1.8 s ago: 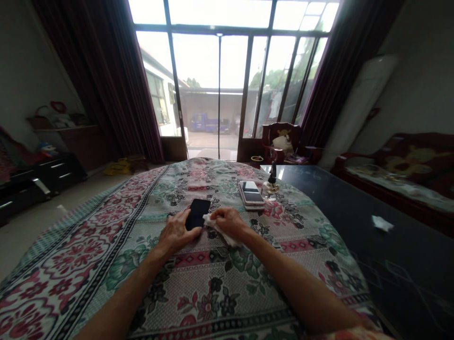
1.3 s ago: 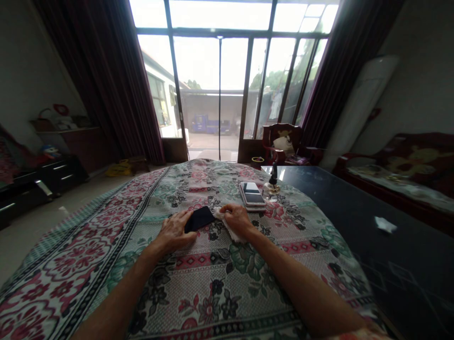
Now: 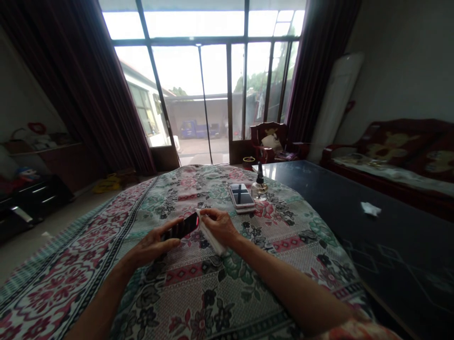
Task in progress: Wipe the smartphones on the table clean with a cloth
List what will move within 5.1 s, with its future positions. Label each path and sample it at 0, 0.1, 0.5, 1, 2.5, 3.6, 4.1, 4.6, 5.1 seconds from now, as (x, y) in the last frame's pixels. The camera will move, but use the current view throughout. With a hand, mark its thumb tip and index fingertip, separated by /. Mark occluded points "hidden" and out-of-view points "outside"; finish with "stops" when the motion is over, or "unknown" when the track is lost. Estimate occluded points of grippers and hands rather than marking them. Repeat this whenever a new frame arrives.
black smartphone with red edge: (181, 228) (182, 226) (187, 225) (183, 226) (162, 220) (161, 221) (161, 216) stops
white cloth: (212, 238) (212, 237) (210, 238) (207, 238) (161, 211) (159, 212) (179, 229) (179, 227) (172, 232)
left hand: (180, 240)/(185, 218) (182, 238)/(186, 216) (186, 239)/(193, 213) (180, 241)/(194, 214) (165, 235)/(182, 207) (165, 234)/(181, 207) (163, 232)/(177, 206) (163, 232)/(177, 207) (164, 227)/(176, 206)
right hand: (203, 217)/(197, 214) (203, 215)/(198, 212) (204, 215)/(200, 212) (201, 216)/(198, 212) (177, 220)/(163, 219) (175, 221)/(161, 222) (177, 206)/(165, 207) (178, 204)/(168, 205) (171, 211)/(158, 213)

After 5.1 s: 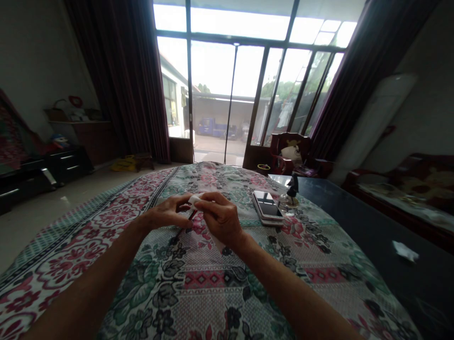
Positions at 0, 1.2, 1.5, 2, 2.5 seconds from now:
black smartphone with red edge: (187, 211) (196, 217) (201, 217) (197, 217) (199, 214)
white cloth: (215, 236) (228, 273) stops
left hand: (192, 224)/(204, 202) (201, 229)/(214, 209) (190, 223)/(204, 204) (188, 215)/(184, 203) (198, 214)/(194, 212)
right hand: (204, 208)/(192, 208) (213, 215)/(207, 214) (217, 222)/(212, 223) (204, 229)/(207, 218) (197, 235)/(207, 216)

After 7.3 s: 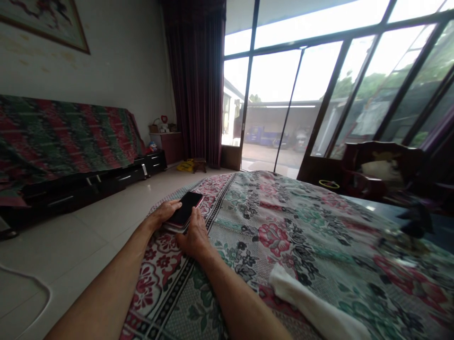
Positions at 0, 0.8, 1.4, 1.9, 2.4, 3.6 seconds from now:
white cloth: (314, 305) (314, 305) (319, 311) (296, 276) (286, 256) (274, 237)
left hand: (185, 205)/(187, 206) (182, 195)/(181, 192) (295, 286)/(281, 278) (296, 240)/(288, 233) (278, 227)/(278, 226) (259, 220)/(261, 216)
right hand: (179, 236)/(192, 207) (187, 247)/(189, 227) (314, 310)/(316, 307) (300, 254)/(289, 254) (292, 241)/(284, 229) (402, 227)/(419, 223)

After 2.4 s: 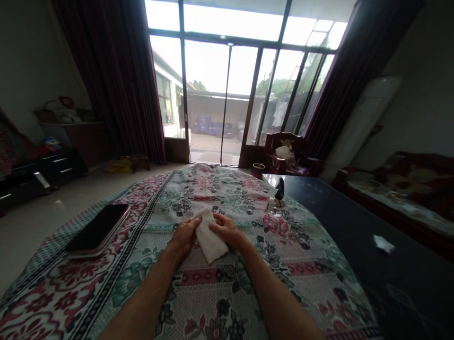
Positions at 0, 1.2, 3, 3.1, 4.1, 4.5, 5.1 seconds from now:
white cloth: (209, 237) (204, 224) (197, 218) (197, 218) (195, 213) stops
clear spray bottle with black nozzle: (278, 199) (278, 199) hidden hidden (234, 241) (232, 242) (245, 240)
left hand: (203, 216)/(204, 215) (190, 214)/(191, 210) (181, 211)/(183, 207) (181, 210)/(183, 207) (180, 211)/(177, 206) stops
right hand: (210, 225)/(208, 217) (275, 194)/(283, 189) unknown

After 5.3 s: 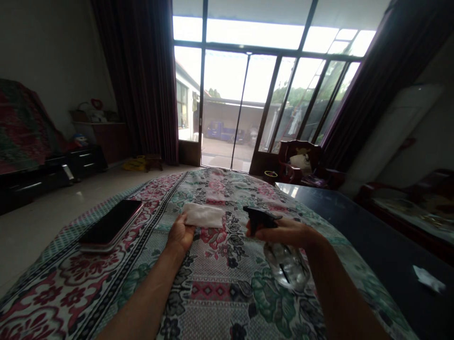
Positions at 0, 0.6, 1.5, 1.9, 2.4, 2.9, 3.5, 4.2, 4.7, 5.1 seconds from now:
clear spray bottle with black nozzle: (279, 253) (276, 255) (257, 250) (269, 248) (287, 213) (287, 214) (294, 208) (293, 209) (295, 213) (295, 214)
right hand: (255, 237)/(248, 231) (252, 242)/(245, 236) (236, 240)/(234, 233) (247, 235)/(244, 231) (279, 193)/(283, 193) (280, 206)/(293, 197) (282, 216)/(291, 206) (281, 217)/(302, 207) (282, 226)/(305, 216) (285, 233)/(293, 224)

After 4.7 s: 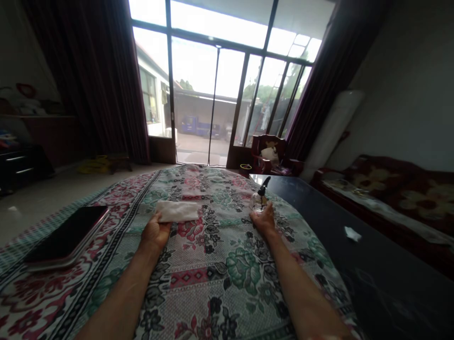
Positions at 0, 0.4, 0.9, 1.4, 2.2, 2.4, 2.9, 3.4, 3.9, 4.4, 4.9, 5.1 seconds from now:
black smartphone with red edge: (69, 234) (69, 234) (69, 234) (69, 234) (69, 234) (69, 234) (69, 234) (64, 234) (84, 224) (126, 218) (190, 230) (187, 233)
white cloth: (178, 212) (178, 213) (189, 220) (195, 232) (197, 232) (195, 233) (217, 226) (216, 227) (218, 221) (218, 220) (220, 218) (223, 214)
left hand: (161, 212)/(161, 204) (162, 213)/(161, 205) (171, 215)/(175, 209) (185, 224)/(190, 213) (184, 227)/(185, 209) (185, 225)/(185, 209) (184, 225)/(186, 212) (117, 213)/(113, 200) (88, 231)/(69, 220) (124, 231)/(117, 211) (189, 245)/(184, 221) (184, 255)/(181, 224)
right hand: (251, 211)/(268, 200) (252, 217)/(259, 208) (215, 211)/(209, 209) (205, 223)/(200, 220) (201, 223)/(198, 223) (201, 226)/(198, 226) (233, 212)/(229, 211) (222, 220)/(221, 222) (224, 214)/(222, 216) (224, 213)/(223, 216) (227, 211)/(225, 213) (231, 209)/(229, 211)

